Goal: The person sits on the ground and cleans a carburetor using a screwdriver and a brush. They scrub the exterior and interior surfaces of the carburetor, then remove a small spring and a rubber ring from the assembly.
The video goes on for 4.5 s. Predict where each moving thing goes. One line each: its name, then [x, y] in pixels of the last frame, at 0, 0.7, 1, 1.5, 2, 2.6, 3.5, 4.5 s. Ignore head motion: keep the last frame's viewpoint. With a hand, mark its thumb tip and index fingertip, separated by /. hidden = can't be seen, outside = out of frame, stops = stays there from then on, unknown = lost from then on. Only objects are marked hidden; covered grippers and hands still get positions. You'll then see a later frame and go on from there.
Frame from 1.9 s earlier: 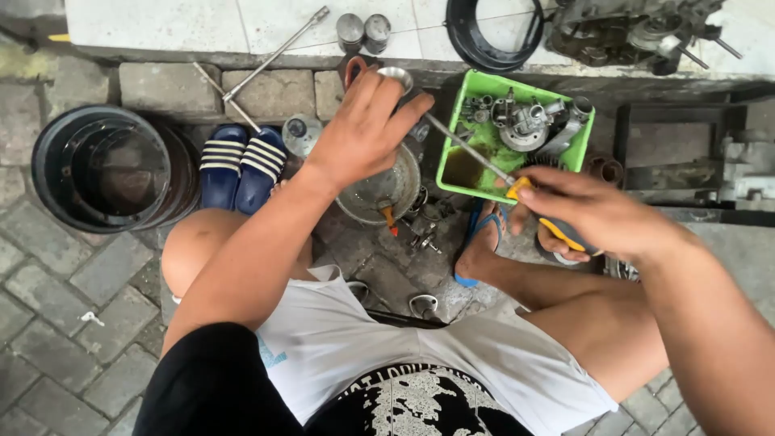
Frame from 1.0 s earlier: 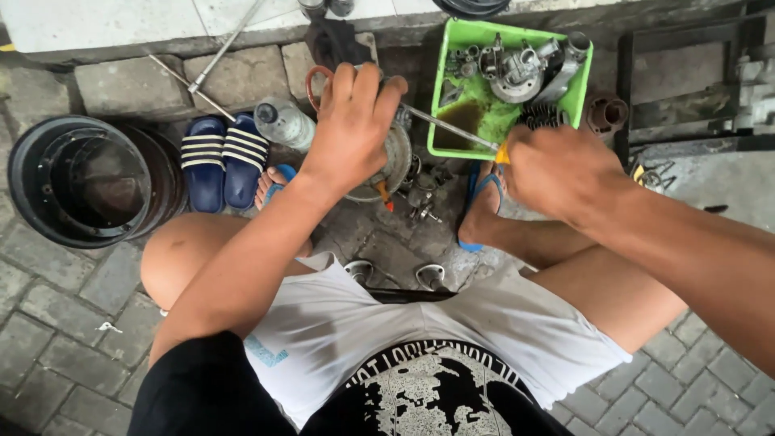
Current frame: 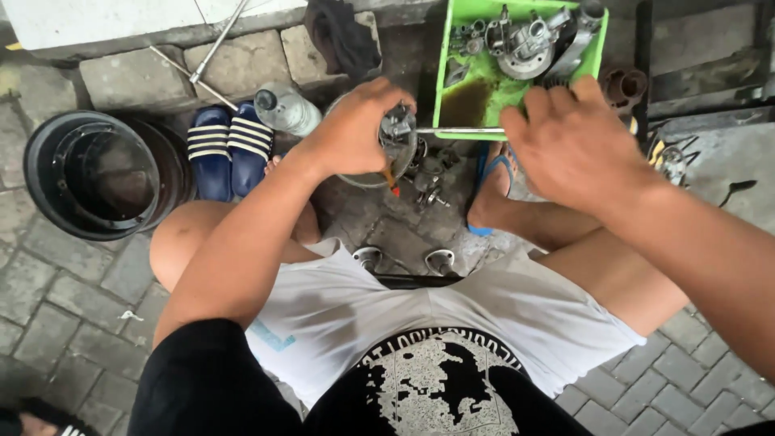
metal carburetor body: [397, 125] [408, 132] [401, 130] [397, 121] [384, 100] [414, 73] [411, 85] [422, 79]
yellow and black screwdriver: [496, 132] [528, 111] [524, 103] [472, 95] [430, 79] [437, 31] [438, 49] [444, 50]
left hand: [377, 154]/[412, 113] [398, 160]/[422, 111] [394, 160]/[417, 110] [412, 166]/[404, 104] [405, 114]/[385, 97] [414, 94]/[410, 58] [397, 103]/[409, 66] [409, 99]/[417, 63]
right hand: [535, 134]/[537, 135] [589, 62]/[614, 76] [583, 59]/[608, 69] [495, 76]/[511, 60] [432, 70]/[460, 41] [424, 40]/[438, 25] [440, 46]/[450, 40] [453, 46]/[465, 39]

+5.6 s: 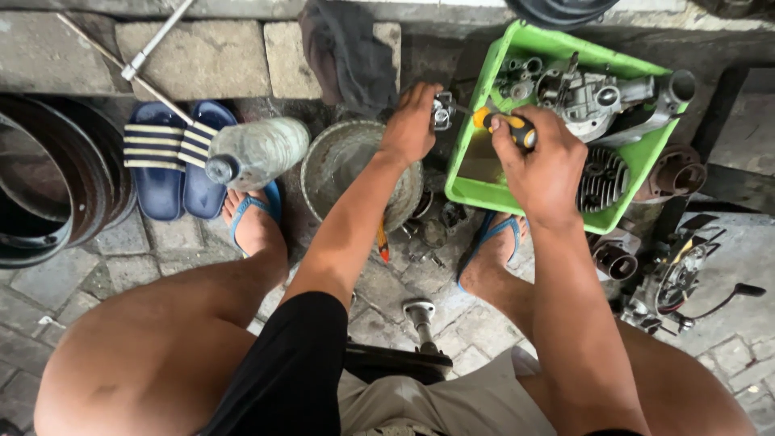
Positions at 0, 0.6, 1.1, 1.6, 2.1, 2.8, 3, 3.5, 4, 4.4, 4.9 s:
yellow and black screwdriver: [483, 117] [490, 119] [486, 120] [481, 116] [474, 119] [462, 115] [452, 115] [457, 127] [448, 107] [434, 106] [437, 114]
metal piston: hidden outside outside outside outside outside outside outside [535, 82] [483, 100] [538, 112]
left hand: [422, 126]/[440, 90] [427, 132]/[438, 91] [428, 128]/[439, 91] [462, 121]/[468, 108] [460, 98]/[447, 104] [448, 123]/[444, 109] [440, 116]/[444, 109] [440, 115]/[446, 113] [430, 111]/[442, 99] [428, 109]/[436, 101] [424, 110]/[432, 105]
right hand: [499, 119]/[520, 112] [499, 119]/[518, 114] [491, 124]/[509, 117] [475, 129]/[493, 112] [465, 130]/[487, 115] [453, 126]/[475, 111] [452, 109]/[475, 91] outside [488, 130]/[591, 40] [457, 134]/[502, 112] [474, 124]/[531, 117]

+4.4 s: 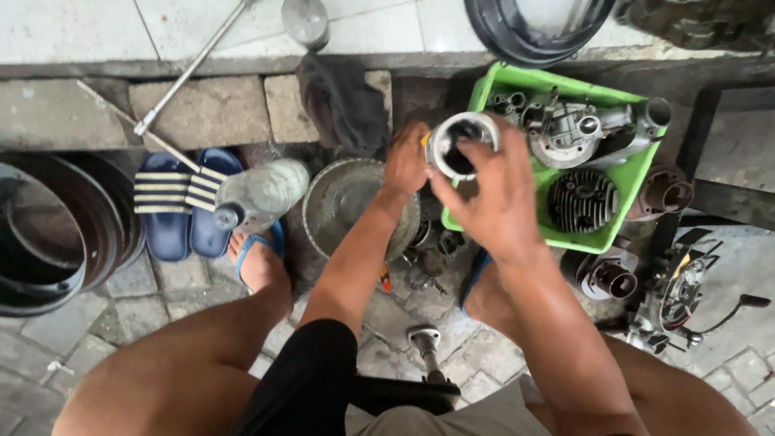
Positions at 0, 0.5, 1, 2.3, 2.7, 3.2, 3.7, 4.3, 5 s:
metal carburetor body: hidden hidden hidden hidden [430, 148] [430, 146] [445, 149] [401, 193] [379, 345]
yellow and black screwdriver: [425, 140] [428, 147] [432, 146] [440, 147] [461, 141] [455, 139] [514, 163] [518, 275] outside
metal piston: [463, 145] [510, 155] [464, 42] [361, 41] stops
left hand: [420, 144]/[427, 136] [416, 145]/[423, 140] [413, 149]/[424, 141] [421, 144]/[425, 146] [442, 164]/[424, 140] [428, 164]/[415, 130] [432, 168]/[438, 127] [374, 217]/[390, 159] [360, 365]/[379, 325]
right hand: [442, 175]/[480, 155] [455, 168]/[505, 159] [441, 62]/[472, 49] [406, 91]/[441, 48] [468, 160]/[481, 139] [473, 153]/[472, 129] [530, 175]/[534, 162] [527, 313]/[527, 262] outside

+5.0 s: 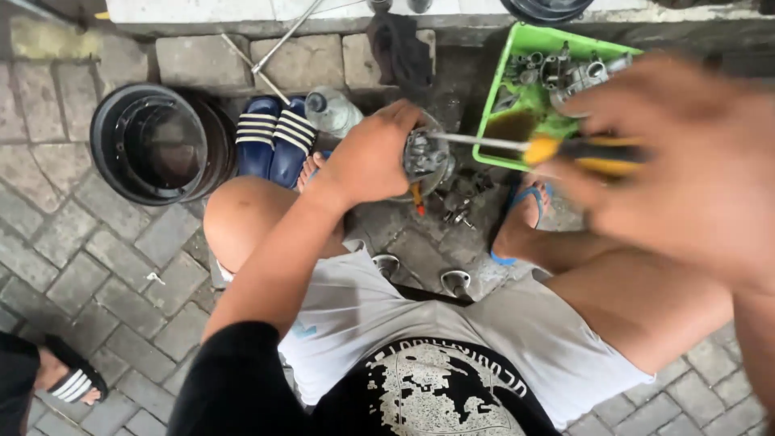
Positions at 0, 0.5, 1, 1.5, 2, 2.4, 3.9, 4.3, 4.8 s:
metal carburetor body: [423, 153] [405, 117] [420, 121] [424, 117] [428, 118] [428, 115] [450, 139] [445, 133] [437, 112]
yellow and black screwdriver: [540, 149] [547, 144] [618, 100] [584, 67] [600, 77] [564, 143] [624, 138] [594, 123] [594, 142]
left hand: [409, 170]/[424, 135] [390, 138]/[389, 84] [404, 144]/[408, 93] [411, 146]/[416, 92] [412, 146]/[416, 89] [404, 144]/[412, 92] [433, 157]/[445, 106] [429, 156]/[436, 106] [436, 135]/[430, 90]
right hand: [542, 162]/[569, 117] [555, 143]/[580, 154] [624, 65]/[632, 43] [664, 111]/[652, 106] [643, 65]/[650, 79] [565, 142]/[566, 173] [659, 116]/[652, 114] [624, 166]/[609, 166] unknown

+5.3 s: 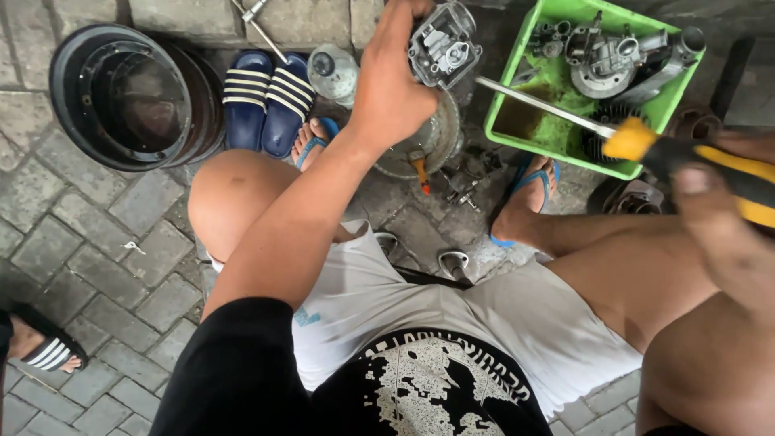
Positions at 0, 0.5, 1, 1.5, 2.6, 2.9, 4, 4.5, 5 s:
metal carburetor body: [443, 46] [451, 46] [453, 42] [443, 41] [400, 28] [392, 38] [395, 30] [381, 30] [407, 49]
yellow and black screwdriver: [627, 139] [603, 128] [600, 132] [599, 112] [544, 140] [542, 117] [579, 164] [567, 146] [575, 124]
left hand: [425, 85]/[431, 22] [434, 82]/[439, 12] [434, 78]/[438, 14] [415, 81]/[427, 17] [377, 71]/[372, 17] [384, 86]/[376, 30] [390, 83]/[361, 18] [384, 74]/[346, 17] [403, 89]/[382, 36]
right hand: [696, 171]/[693, 162] [664, 155]/[699, 134] [663, 155]/[701, 137] [618, 148]/[625, 104] [550, 168]/[569, 151] [584, 134]/[577, 121] [567, 177]/[612, 166] [589, 153]/[627, 154] [665, 112]/[644, 113]

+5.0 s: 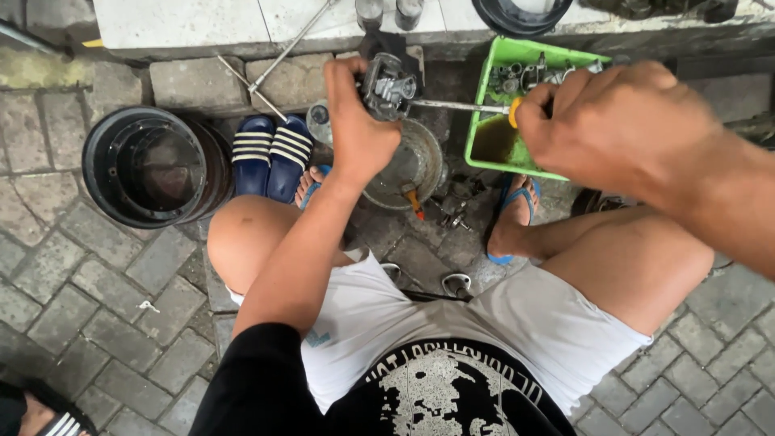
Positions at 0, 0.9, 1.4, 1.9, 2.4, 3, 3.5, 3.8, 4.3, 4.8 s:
metal carburetor body: [389, 87] [394, 94] [420, 129] [426, 119] [431, 115] [415, 120] [401, 122] [386, 127] [410, 124] [420, 130]
yellow and black screwdriver: [515, 113] [471, 126] [461, 158] [470, 154] [464, 168] [458, 172] stops
orange-handled paintbrush: [414, 200] [414, 200] [414, 200] [414, 200] [414, 200] [414, 200] [408, 189] [411, 188] [479, 123] [461, 118]
left hand: [389, 119]/[369, 79] [372, 126]/[373, 80] [403, 138]/[409, 110] [432, 140]/[412, 119] [430, 139]/[417, 104] [412, 138]/[406, 110] [398, 139]/[392, 111] [378, 140]/[375, 114] [405, 148]/[398, 105] [420, 154]/[411, 111]
right hand: [585, 103]/[570, 106] [471, 143]/[481, 138] [466, 182]/[468, 171] [467, 184]/[462, 167] [470, 192]/[474, 184] [492, 188]/[510, 175] [413, 204]/[408, 190] [409, 190]/[409, 181] [489, 126]/[497, 119] [471, 109]/[475, 122]

